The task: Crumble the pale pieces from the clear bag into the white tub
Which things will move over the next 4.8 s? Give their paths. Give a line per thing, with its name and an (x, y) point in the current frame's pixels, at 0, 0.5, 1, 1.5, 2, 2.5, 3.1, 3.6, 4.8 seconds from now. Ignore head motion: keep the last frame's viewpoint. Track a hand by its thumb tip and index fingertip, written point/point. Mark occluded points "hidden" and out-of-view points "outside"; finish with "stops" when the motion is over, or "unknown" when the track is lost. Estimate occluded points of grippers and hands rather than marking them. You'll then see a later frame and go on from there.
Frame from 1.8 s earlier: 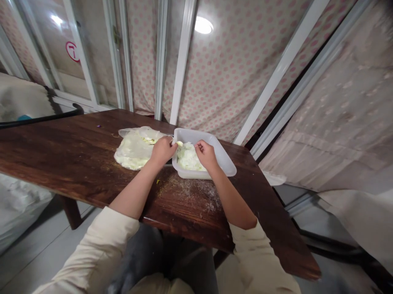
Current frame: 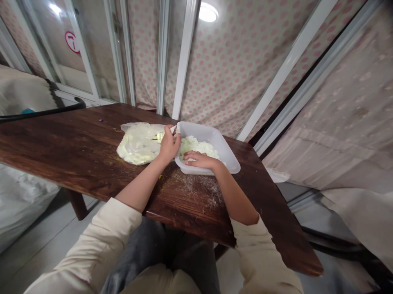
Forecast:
small clump of pale pieces: (173, 130) (179, 135) (182, 138) (183, 137) (189, 141) (190, 141) (191, 144) (193, 142) (193, 141)
left hand: (179, 135)/(175, 128) (182, 140)/(178, 132) (186, 144)/(183, 134) (187, 144)/(183, 135) (186, 143)/(188, 139) (189, 143)/(189, 142) (191, 145)/(189, 145) (187, 141)/(189, 137) (191, 142)/(192, 139)
right hand: (185, 163)/(182, 163) (185, 165)/(181, 162) (185, 165)/(183, 161) (185, 164)/(183, 167) (194, 146)/(190, 148) (194, 146)/(190, 147) (192, 148)/(188, 142) (194, 145)/(197, 146) (195, 145)/(199, 146)

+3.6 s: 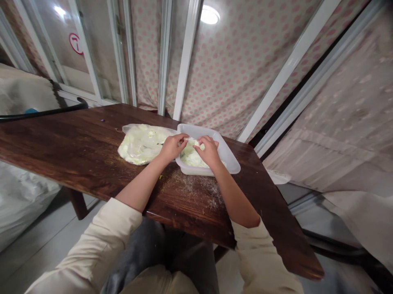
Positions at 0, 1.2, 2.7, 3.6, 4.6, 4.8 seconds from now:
small clump of pale pieces: (193, 143) (193, 141) (201, 138) (194, 143) stops
left hand: (187, 142)/(189, 137) (192, 143)/(192, 140) (171, 134)/(172, 134) (195, 147)/(192, 150) stops
right hand: (195, 145)/(197, 146) (195, 146)/(200, 146) (200, 140)/(199, 137) (196, 145)/(193, 142) (196, 147)/(193, 149) (195, 147)/(193, 149)

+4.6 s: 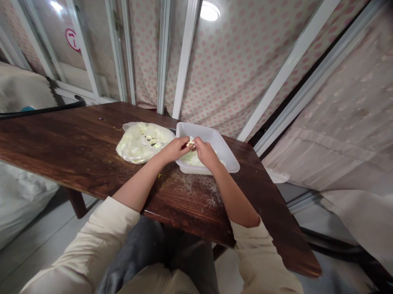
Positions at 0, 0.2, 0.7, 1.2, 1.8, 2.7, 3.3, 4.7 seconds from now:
left hand: (192, 147)/(186, 149) (191, 145)/(188, 148) (195, 144)/(191, 151) (195, 145)/(194, 151) (195, 143)/(189, 151) (194, 142)/(188, 153) (195, 143)/(191, 152) (192, 138)/(190, 144)

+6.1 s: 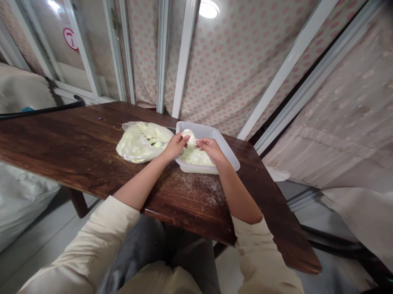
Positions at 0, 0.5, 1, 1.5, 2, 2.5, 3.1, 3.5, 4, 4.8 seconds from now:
small clump of pale pieces: (189, 138) (192, 141) (191, 138) (193, 140) (194, 141) (193, 141) (192, 142) (202, 133) (205, 133) (209, 133)
left hand: (189, 136)/(187, 142) (193, 140)/(190, 145) (193, 138)/(191, 142) (192, 145)/(191, 141) (188, 147)/(186, 144) (189, 148)/(187, 145) (189, 148)/(190, 145) (202, 135)/(205, 134) unknown
right hand: (195, 141)/(195, 144) (206, 133)/(205, 148) (197, 136)/(193, 143) (200, 136)/(204, 144) (201, 135)/(203, 144) (201, 135)/(204, 145) (200, 138)/(201, 146) (206, 127)/(203, 132) (237, 113)/(231, 126) (235, 115)/(227, 131)

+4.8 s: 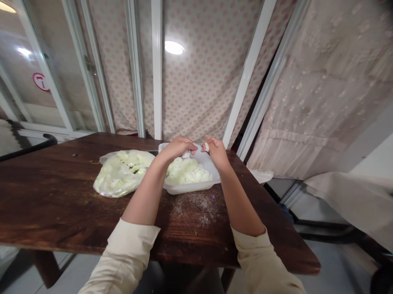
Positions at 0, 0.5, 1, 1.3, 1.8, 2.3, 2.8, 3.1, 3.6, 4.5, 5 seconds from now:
white plastic tub: (189, 169) (190, 169) (186, 168) (189, 180) stops
small clump of pale pieces: (187, 153) (184, 148) (182, 144) (190, 144) (193, 146) (197, 151) (198, 147) (196, 146) (188, 149) (194, 142) (199, 143)
left hand: (198, 148)/(194, 153) (189, 154)/(185, 155) (187, 150)/(184, 153) (194, 149)/(188, 154) (199, 152)/(192, 156) (196, 161)/(186, 159) (202, 147)/(200, 152) (195, 142)/(192, 148) (189, 134)/(183, 144) (197, 140)/(194, 145) (200, 138)/(194, 149)
right hand: (206, 133)/(204, 148) (192, 169)/(203, 171) (185, 182)/(196, 181) (178, 187)/(189, 189) (197, 142)/(199, 150) (202, 139)/(204, 148) (204, 136)/(200, 141) (197, 140)/(200, 148) (201, 141)/(203, 148) (197, 139)/(197, 146) (200, 138)/(202, 147)

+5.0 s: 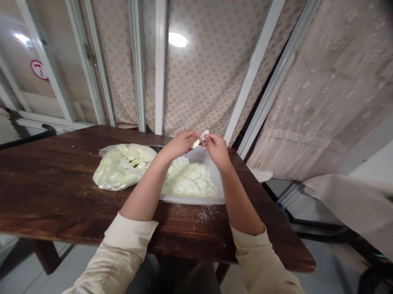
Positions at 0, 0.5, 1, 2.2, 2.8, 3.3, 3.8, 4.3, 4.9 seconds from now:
left hand: (202, 134)/(196, 145) (200, 134)/(195, 141) (195, 137)/(189, 144) (207, 136)/(199, 148) (205, 136)/(194, 145) (198, 133)/(197, 135) (205, 134)/(200, 144) (203, 134)/(198, 145) (197, 131)/(192, 144)

